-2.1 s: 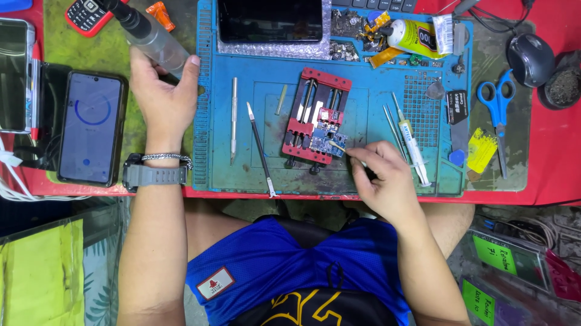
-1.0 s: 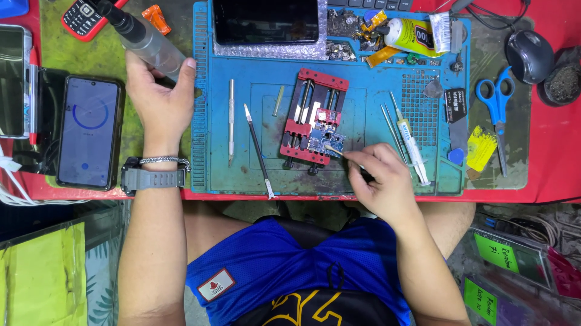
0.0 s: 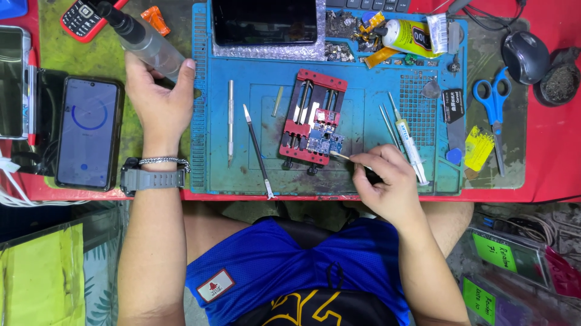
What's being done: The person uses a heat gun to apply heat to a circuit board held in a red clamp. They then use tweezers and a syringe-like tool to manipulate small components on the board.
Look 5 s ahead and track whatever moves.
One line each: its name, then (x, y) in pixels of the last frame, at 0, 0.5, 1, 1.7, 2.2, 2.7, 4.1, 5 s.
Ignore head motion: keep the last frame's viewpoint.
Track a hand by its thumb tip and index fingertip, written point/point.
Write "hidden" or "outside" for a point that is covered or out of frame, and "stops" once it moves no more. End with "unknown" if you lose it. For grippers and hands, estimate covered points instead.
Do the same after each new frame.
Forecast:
thin wooden cotton swab: (349, 158) (354, 162) (353, 156) (344, 146) (346, 152) (417, 140) (439, 143) (439, 143)
metal tweezers: (390, 129) (390, 129) (390, 129) (390, 129) (390, 129) (390, 129) (315, 196) (218, 117)
left hand: (189, 62)/(160, 53) (190, 62)/(162, 54) (190, 63)/(161, 53) (190, 62)/(161, 54) (189, 61)/(161, 53) (189, 62)/(161, 51) (322, 223)/(332, 210) (210, 133)/(207, 125)
right hand: (356, 165)/(350, 161) (366, 165)/(357, 162) (363, 161)/(357, 155) (355, 154)/(345, 149) (355, 158)/(348, 153) (415, 145)/(415, 141) (343, 228)/(341, 231) outside

